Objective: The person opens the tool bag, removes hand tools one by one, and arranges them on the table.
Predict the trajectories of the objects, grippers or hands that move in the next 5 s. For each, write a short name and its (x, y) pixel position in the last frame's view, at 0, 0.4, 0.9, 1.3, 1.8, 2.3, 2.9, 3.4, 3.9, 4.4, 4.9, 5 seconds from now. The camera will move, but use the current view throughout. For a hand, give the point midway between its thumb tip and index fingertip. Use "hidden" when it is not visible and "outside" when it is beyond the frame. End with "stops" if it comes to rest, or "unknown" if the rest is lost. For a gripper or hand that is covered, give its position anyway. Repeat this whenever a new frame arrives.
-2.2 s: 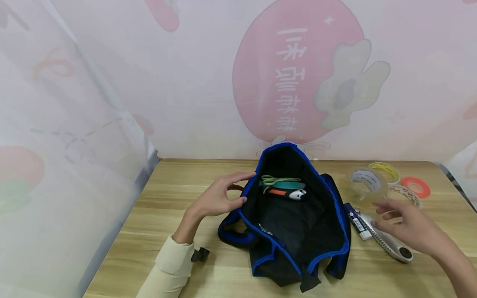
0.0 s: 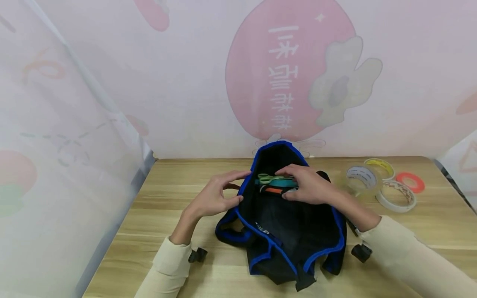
black and orange utility knife: (277, 190) (277, 190) (277, 190) (275, 193) (273, 194) (280, 191) (279, 206) (271, 213) (277, 207) (286, 199) (301, 192) (301, 192)
right hand: (270, 184) (267, 188) (266, 191) (266, 193) (264, 195) (266, 185) (269, 199) (263, 205) (270, 199) (279, 191) (293, 183) unknown

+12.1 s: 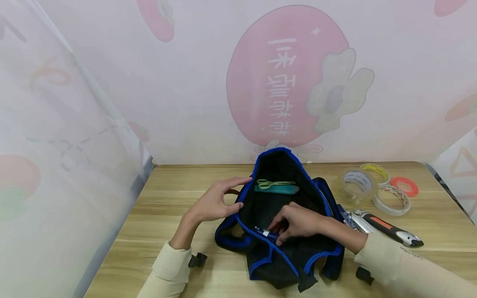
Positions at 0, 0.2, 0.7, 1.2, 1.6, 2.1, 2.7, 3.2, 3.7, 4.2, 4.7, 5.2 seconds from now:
blue glue stick with white end: (268, 233) (268, 234) (280, 219) (312, 202) (345, 197) (371, 198) (401, 213) (404, 218) (402, 225) (403, 227) (403, 227) hidden
right hand: (264, 235) (265, 233) (275, 220) (309, 204) (339, 199) (366, 201) (396, 216) (399, 225) (399, 222) (379, 203) (336, 184) unknown

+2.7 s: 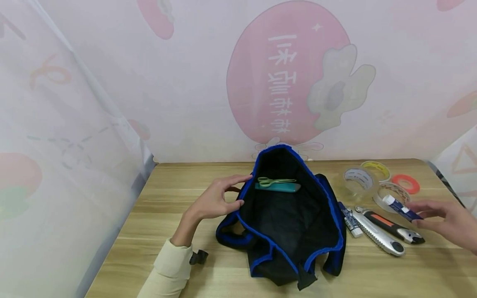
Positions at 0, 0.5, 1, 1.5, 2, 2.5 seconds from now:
blue glue stick with white end: (402, 210) (406, 216) (404, 223) (404, 224) (404, 224) hidden
right hand: (397, 214) (401, 222) (401, 220) (381, 200) (337, 181) unknown

